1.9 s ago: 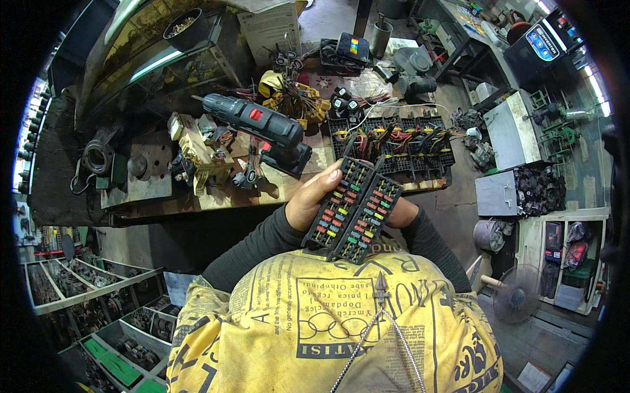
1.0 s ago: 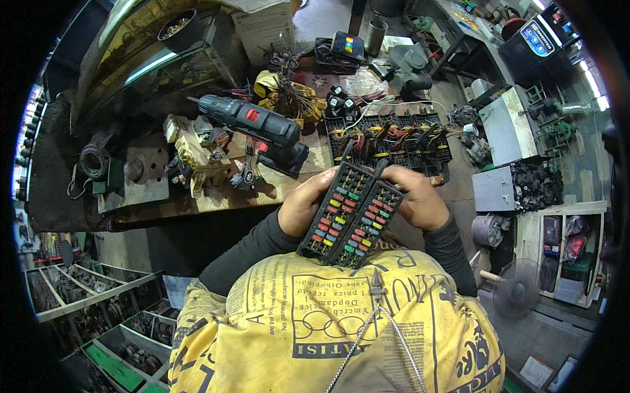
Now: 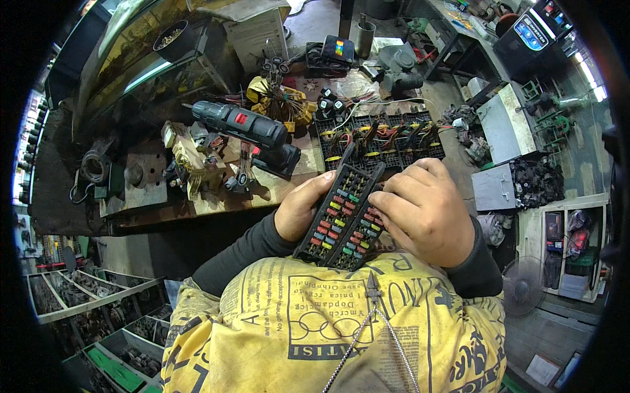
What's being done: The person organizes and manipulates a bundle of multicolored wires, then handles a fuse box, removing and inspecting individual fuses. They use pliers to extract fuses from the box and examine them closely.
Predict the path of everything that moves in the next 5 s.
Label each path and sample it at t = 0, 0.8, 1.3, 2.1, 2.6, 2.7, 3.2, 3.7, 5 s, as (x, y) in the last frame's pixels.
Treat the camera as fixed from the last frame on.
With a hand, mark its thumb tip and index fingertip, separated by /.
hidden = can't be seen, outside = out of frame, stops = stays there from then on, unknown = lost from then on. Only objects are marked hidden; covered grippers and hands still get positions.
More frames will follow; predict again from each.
black fuse box with colored fuses: (332, 214) (330, 216) (326, 211) (314, 205) (310, 207) (312, 209) (334, 213) (399, 209) (438, 190)
black fuse box with colored fuses: (363, 229) (359, 229) (357, 221) (346, 211) (342, 213) (344, 215) (369, 221) (434, 214) (465, 188)
left hand: (327, 171)/(361, 178) (316, 179)/(345, 172) (313, 172)/(343, 166) (298, 167)/(328, 165) (290, 169)/(321, 166) (294, 171)/(327, 171) (318, 175)/(350, 175) (385, 173)/(412, 177) (418, 159)/(440, 155)
right hand: (385, 214)/(384, 203) (375, 212)/(381, 204) (380, 204)/(375, 191) (376, 192)/(370, 180) (364, 193)/(363, 183) (366, 196)/(364, 186) (388, 204)/(390, 193) (446, 197)/(452, 189) (469, 167)/(470, 161)

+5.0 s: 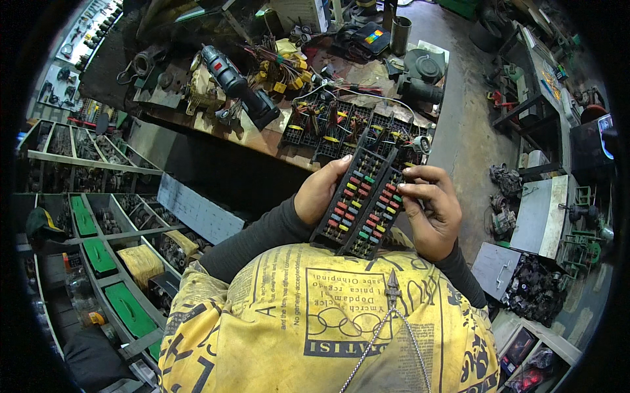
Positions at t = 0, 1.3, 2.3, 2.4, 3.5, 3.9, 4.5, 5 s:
black fuse box with colored fuses: (349, 198) (248, 180) (223, 166) (234, 160) (347, 169) (354, 158) (358, 141) (353, 131)
black fuse box with colored fuses: (379, 214) (267, 187) (316, 196) (349, 199) (469, 175) (487, 160) (485, 158) (480, 157)
left hand: (341, 154)/(376, 165) (233, 152)/(258, 148) (206, 137)/(236, 133) (214, 127)/(250, 123) (329, 135)/(351, 140) (351, 134)/(346, 132) (351, 113)/(352, 113) (338, 96)/(354, 111)
right hand: (404, 197)/(404, 188) (268, 206)/(284, 144) (299, 228)/(311, 176) (326, 229)/(345, 177) (454, 197)/(467, 158) (472, 176)/(485, 147) (473, 169)/(485, 148) (469, 169)/(479, 149)

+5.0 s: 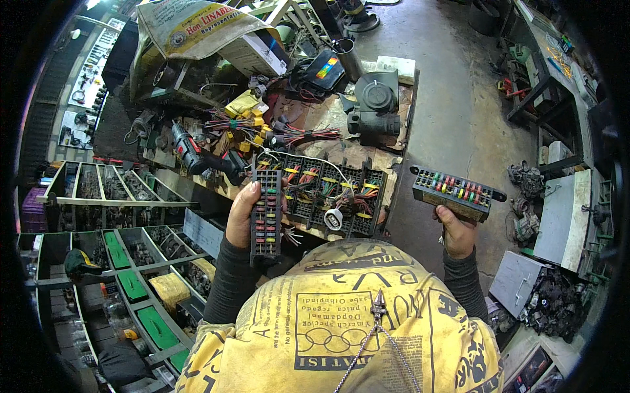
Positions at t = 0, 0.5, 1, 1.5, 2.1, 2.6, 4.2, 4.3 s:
black fuse box with colored fuses: (266, 213) (217, 198) (311, 142) (297, 159) (289, 174) (283, 173) stops
black fuse box with colored fuses: (453, 193) (452, 193) (453, 194) (445, 184) (434, 188) (427, 188) (529, 271) (531, 272)
left hand: (252, 180)/(281, 181) (178, 171)/(230, 142) (325, 154)/(326, 144) (281, 145)/(292, 124) (263, 172)/(248, 152) (258, 195)/(241, 173) (312, 251)/(311, 252) (312, 251)/(310, 252)
right hand: (436, 210)/(453, 181) (435, 210)/(451, 183) (439, 211)/(447, 193) (433, 203)/(439, 185) (424, 205)/(430, 193) (417, 210)/(421, 194) (577, 230)/(573, 216) (581, 234)/(578, 220)

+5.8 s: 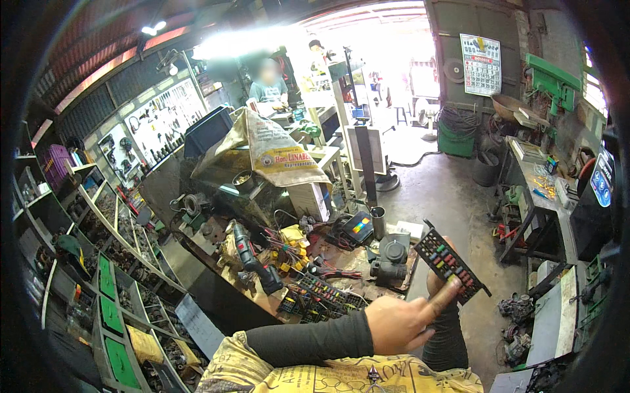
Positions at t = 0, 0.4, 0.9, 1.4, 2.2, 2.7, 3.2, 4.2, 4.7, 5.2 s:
black fuse box with colored fuses: (448, 265) (444, 270) (466, 313) (420, 307) (423, 327) (428, 318) (492, 288) (464, 309) (500, 309) (511, 266)
left hand: (425, 330)/(451, 277) (420, 340)/(459, 299) (302, 330)/(308, 309) (351, 352)/(366, 337) (335, 351)/(342, 341) (345, 350)/(353, 350) unknown
right hand: (428, 250)/(431, 244) (437, 258)/(432, 258) (440, 310)/(437, 313) (408, 310)/(399, 310) (397, 335)/(388, 336) (405, 316)/(399, 314) (464, 290)/(458, 286) (476, 294)/(477, 290) (460, 283)/(459, 276) (469, 278)/(470, 273)

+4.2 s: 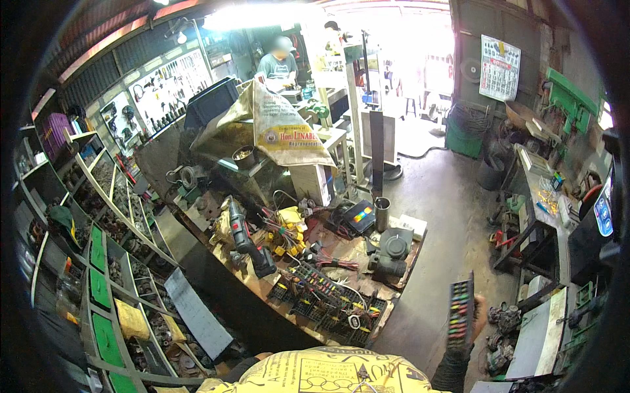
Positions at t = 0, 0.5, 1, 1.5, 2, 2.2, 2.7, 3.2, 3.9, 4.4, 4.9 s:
black fuse box with colored fuses: (460, 316) (497, 323) (513, 280) (521, 341) (503, 388) (485, 359) outside hidden hidden (550, 301) (511, 258)
right hand: (473, 303)/(475, 299) (461, 291)/(460, 283) (470, 287)/(472, 281) (484, 319)/(486, 309) (465, 365)/(461, 360) (448, 379)/(443, 375) outside unknown

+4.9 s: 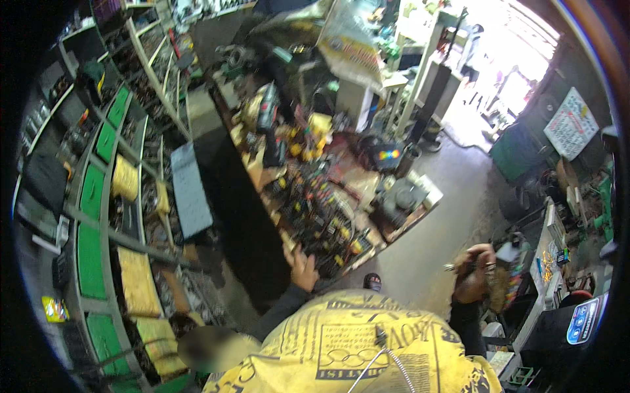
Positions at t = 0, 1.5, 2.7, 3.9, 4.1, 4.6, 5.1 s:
black fuse box with colored fuses: (503, 274) (482, 258) (378, 209) hidden hidden hidden hidden
left hand: (313, 260)/(299, 243) (326, 250)/(318, 221) (317, 357)/(314, 355) outside (245, 373)/(243, 367) (197, 218)/(192, 209) (194, 223)/(186, 214)
right hand: (490, 253)/(470, 254) (460, 231)/(446, 234) (380, 221)/(379, 223) (296, 341)/(289, 331) (283, 328)/(281, 320) (277, 268)/(279, 266) (270, 259)/(272, 256)

